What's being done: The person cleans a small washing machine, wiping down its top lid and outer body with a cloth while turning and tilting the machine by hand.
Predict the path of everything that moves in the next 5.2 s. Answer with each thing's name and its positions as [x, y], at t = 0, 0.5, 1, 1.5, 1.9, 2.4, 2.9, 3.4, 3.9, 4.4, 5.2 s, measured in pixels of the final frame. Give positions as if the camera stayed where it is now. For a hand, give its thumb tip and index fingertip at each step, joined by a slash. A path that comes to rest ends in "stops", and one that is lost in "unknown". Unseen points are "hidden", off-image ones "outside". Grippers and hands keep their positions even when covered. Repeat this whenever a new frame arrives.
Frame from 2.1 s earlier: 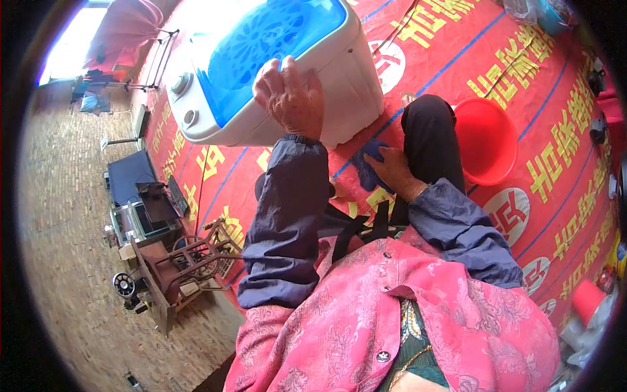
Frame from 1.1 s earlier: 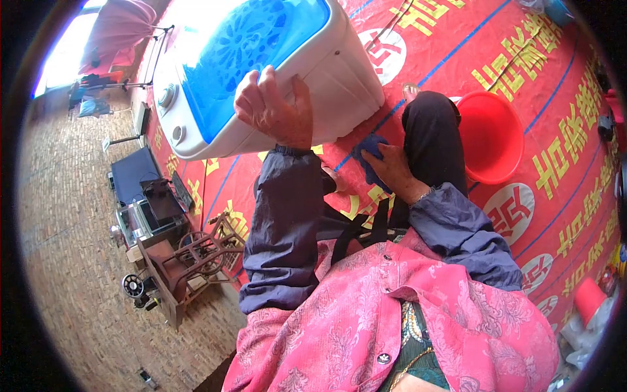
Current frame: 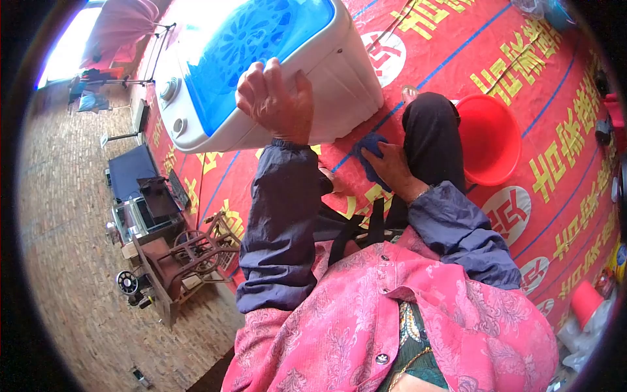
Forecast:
small white washing machine with blue lid: [271, 64] [266, 65] [273, 65] [274, 63] [273, 64] [268, 67] [250, 73] [237, 95] [225, 123] stops
blue cloth: [371, 158] [324, 90] [333, 166] [356, 157] [357, 157] [346, 140] [264, 133] [289, 104] [249, 133] [336, 191] [265, 186]
left hand: [292, 75]/[277, 58] [273, 88]/[258, 76] [296, 74]/[271, 65] [294, 79]/[271, 64] [294, 76]/[271, 64] [264, 97]/[249, 85] [231, 121]/[224, 108] [232, 128]/[223, 114] [270, 186]/[263, 182] [278, 185]/[275, 183] [240, 177]/[248, 164]
right hand: [364, 151]/[374, 155] [310, 75]/[324, 80] [324, 156]/[329, 150] [350, 153]/[360, 153] [349, 153]/[360, 152] [343, 126]/[346, 121] [241, 124]/[257, 124] [267, 73]/[282, 75] [222, 118]/[243, 115] [322, 181]/[332, 173] [304, 180]/[305, 164]

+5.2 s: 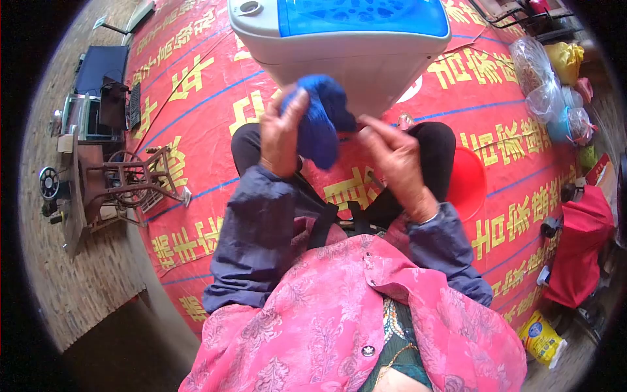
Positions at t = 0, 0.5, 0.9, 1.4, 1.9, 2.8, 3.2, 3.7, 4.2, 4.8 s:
small white washing machine with blue lid: [341, 39] [341, 39] [341, 39] [341, 39] [341, 39] [307, 19] [289, 16] [289, 24] [289, 32] [291, 29]
blue cloth: [318, 118] [320, 41] [341, 81] [372, 73] [340, 107] [265, 84] [224, 70] outside [242, 65] [252, 65]
left hand: [303, 91]/[309, 87] [376, 35]/[374, 18] [365, 101]/[364, 82] [372, 69]/[366, 62] [336, 99]/[337, 92] [285, 91]/[278, 85] [243, 74]/[230, 59] [223, 0]/outside [248, 64]/[247, 61] [258, 73]/[258, 73]
right hand: [365, 133]/[362, 120] [421, 135]/[413, 129] [417, 137]/[411, 131] [372, 101]/[367, 82] [357, 95]/[353, 81] outside outside unknown

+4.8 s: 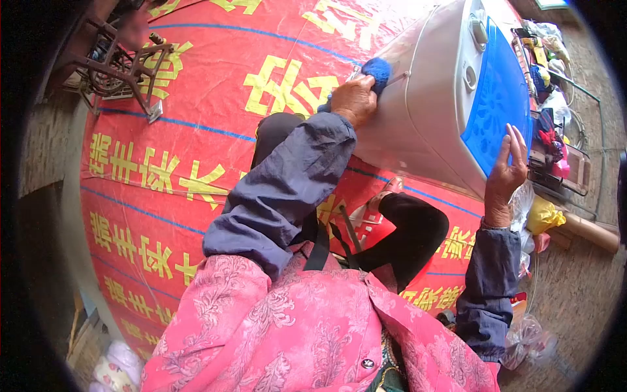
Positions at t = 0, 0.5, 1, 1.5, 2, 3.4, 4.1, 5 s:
small white washing machine with blue lid: [443, 100] [442, 99] [443, 105] [459, 120] [463, 130] [467, 139] [468, 141] [476, 170]
blue cloth: [370, 76] [374, 81] [348, 112] [390, 143] [391, 158] [391, 150] [406, 159] [379, 167]
left hand: [370, 90]/[367, 89] [379, 85]/[377, 81] [348, 111]/[347, 109] [406, 131]/[397, 128] [404, 152]/[394, 145] [408, 158]/[399, 151] [417, 161]/[408, 157] [383, 156]/[379, 153]
right hand: [508, 138]/[510, 125] [509, 137]/[510, 124] [509, 137]/[509, 125] [509, 137]/[512, 129] [509, 138]/[512, 131] [508, 138]/[511, 132] [508, 138]/[512, 133] [516, 174]/[522, 172]

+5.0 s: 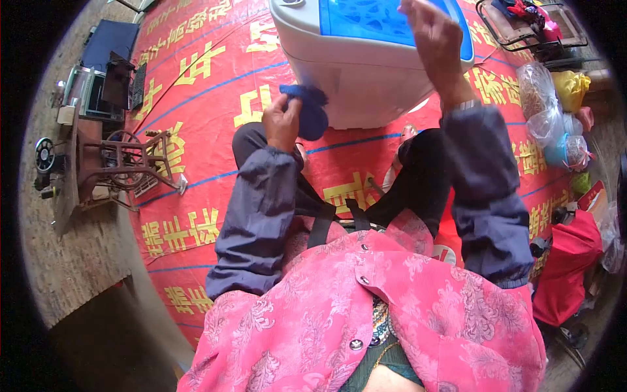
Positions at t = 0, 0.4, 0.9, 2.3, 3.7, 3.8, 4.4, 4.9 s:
small white washing machine with blue lid: [370, 47] [370, 47] [370, 47] [382, 40] [401, 35] [403, 36] [409, 18] [441, 25]
blue cloth: [308, 110] [358, 155] [355, 167] [437, 100] [445, 55] [446, 57] [466, 58] [459, 106]
left hand: [300, 99]/[302, 100] [354, 131]/[360, 134] [359, 102]/[348, 98] [387, 48]/[384, 2] [449, 13]/outside [451, 15]/outside [447, 31]/outside [466, 77]/[460, 25]
right hand: [396, 14]/[406, 8] [360, 149]/[371, 129] [358, 150]/[351, 152] [451, 81]/[444, 85] [465, 33]/[459, 38] [466, 34]/[459, 38] [476, 39]/[475, 48] [475, 86]/[470, 86]

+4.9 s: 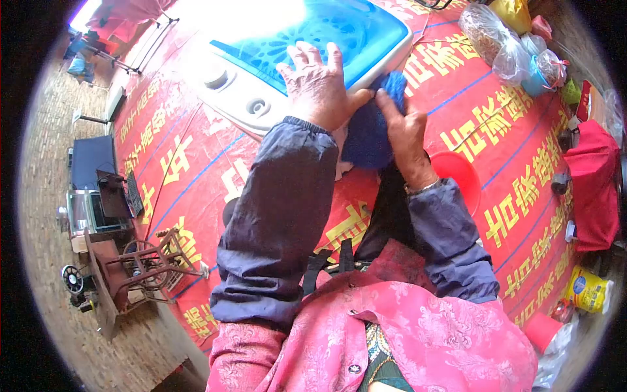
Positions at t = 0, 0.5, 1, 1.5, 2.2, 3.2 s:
small white washing machine with blue lid: [309, 59] [287, 60] [297, 75] [311, 88] [264, 125] [238, 138]
blue cloth: [374, 125] [394, 110] [389, 114] [408, 139] [383, 119] [333, 137]
left hand: [365, 91]/[328, 42] [365, 99]/[328, 47] [191, 45]/[190, 53] [200, 69]/[203, 61] [160, 171]/[160, 166] [141, 190]/[149, 179]
right hand: [379, 95]/[378, 95] [400, 83]/[397, 89] [397, 90]/[396, 95] [423, 111]/[408, 116] [377, 94]/[371, 99] [322, 120]/[327, 122]

